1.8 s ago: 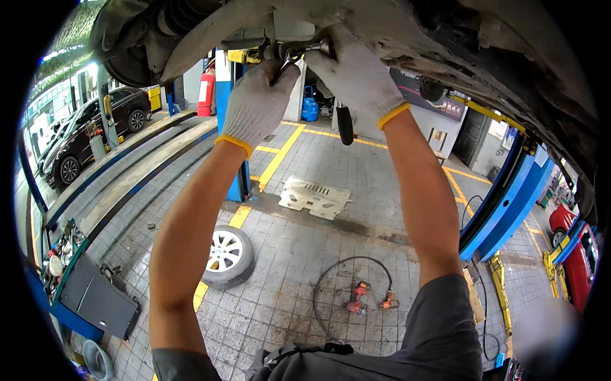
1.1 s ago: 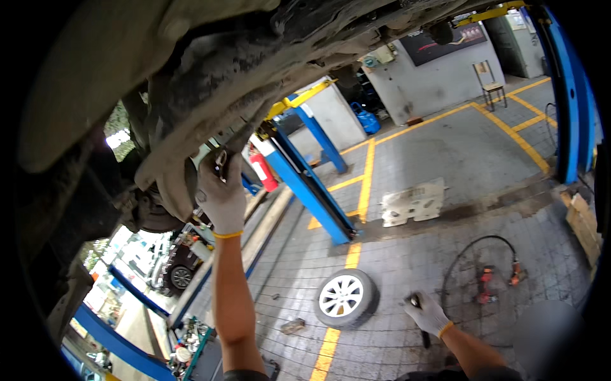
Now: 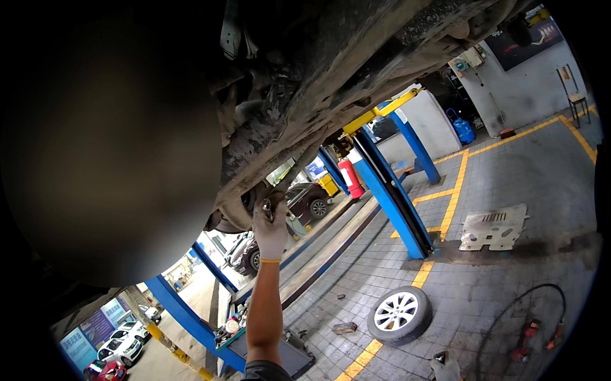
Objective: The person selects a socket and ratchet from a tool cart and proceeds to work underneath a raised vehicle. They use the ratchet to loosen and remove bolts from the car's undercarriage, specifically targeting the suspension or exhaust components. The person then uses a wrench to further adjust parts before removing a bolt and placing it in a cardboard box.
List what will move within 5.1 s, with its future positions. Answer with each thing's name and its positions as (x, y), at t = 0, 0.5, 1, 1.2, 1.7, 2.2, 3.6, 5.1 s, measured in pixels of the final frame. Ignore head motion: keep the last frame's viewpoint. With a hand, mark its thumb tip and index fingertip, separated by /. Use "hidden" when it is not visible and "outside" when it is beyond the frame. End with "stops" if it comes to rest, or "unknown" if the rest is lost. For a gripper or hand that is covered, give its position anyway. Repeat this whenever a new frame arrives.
black-handled socket ratchet: (441, 362) (442, 364) (421, 362) (420, 361) (416, 357) (436, 374) (421, 358) (425, 360)
silver combination wrench: (268, 211) (259, 220) (387, 344) (389, 345) (396, 350) (402, 355) (274, 193) hidden
left hand: (282, 202)/(274, 194) (277, 210)/(265, 203) (403, 343)/(404, 336) (410, 352)/(411, 343) (414, 352)/(415, 344) (414, 349)/(416, 343) (283, 183)/(292, 186) unknown
right hand: (434, 361)/(438, 357) (434, 362)/(435, 360) (423, 354)/(416, 359) (418, 353)/(411, 363) (423, 348)/(417, 356) (428, 357)/(426, 357) (419, 340)/(416, 338) (431, 347)/(430, 345)

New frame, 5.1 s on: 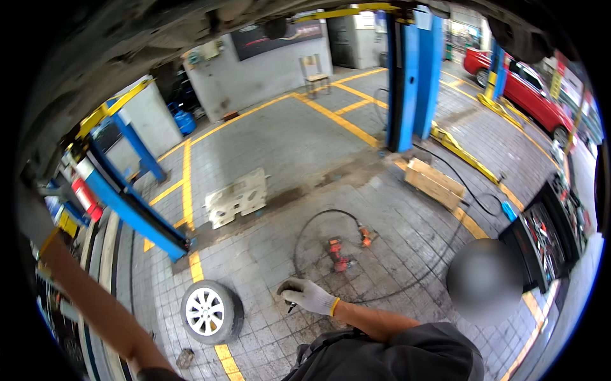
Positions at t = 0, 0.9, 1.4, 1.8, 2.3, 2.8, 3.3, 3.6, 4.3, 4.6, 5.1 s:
black-handled socket ratchet: (293, 306) (302, 301) (290, 296) (302, 265) (291, 261) (173, 228) (94, 188) (95, 185) (103, 196) (216, 276) (411, 309)
silver combination wrench: hidden (63, 183) (60, 162) (66, 170) (84, 183) (68, 253) (28, 215) (29, 213) (116, 264) (152, 276) (349, 306)
right hand: (286, 293)/(282, 293) (285, 285)/(284, 289) (275, 279)/(270, 280) (290, 251)/(286, 254) (277, 247)/(273, 252) (154, 219)/(156, 225) (42, 215)/(54, 210) (41, 202)/(51, 201) (60, 198)/(63, 201) (218, 258)/(212, 257) (424, 275)/(416, 276)

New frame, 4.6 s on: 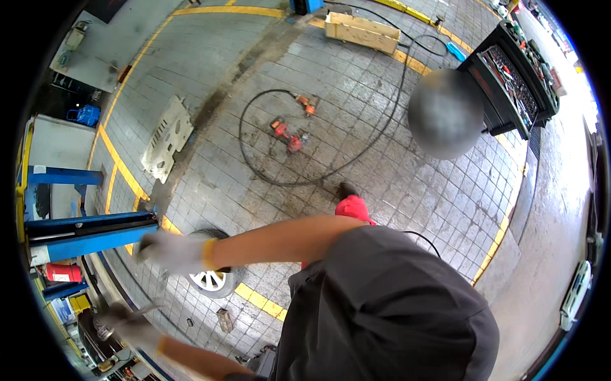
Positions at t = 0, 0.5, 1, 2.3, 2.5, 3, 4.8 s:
black-handled socket ratchet: (162, 272) (389, 173) (400, 160) (412, 108) (428, 86) (426, 51) hidden
silver combination wrench: (130, 317) (319, 197) (337, 161) (390, 109) hidden hidden hidden
left hand: (118, 299)/(117, 287) (325, 184)/(332, 191) (346, 154)/(344, 165) (398, 107)/(397, 108) (417, 83)/(416, 81) (399, 40)/(399, 42) (485, 28)/(485, 32)
right hand: (148, 254)/(146, 255) (385, 129)/(376, 132) (397, 133)/(393, 135) (407, 100)/(405, 105) (417, 76)/(417, 83) (422, 46)/(417, 51) (485, 76)/(481, 77)

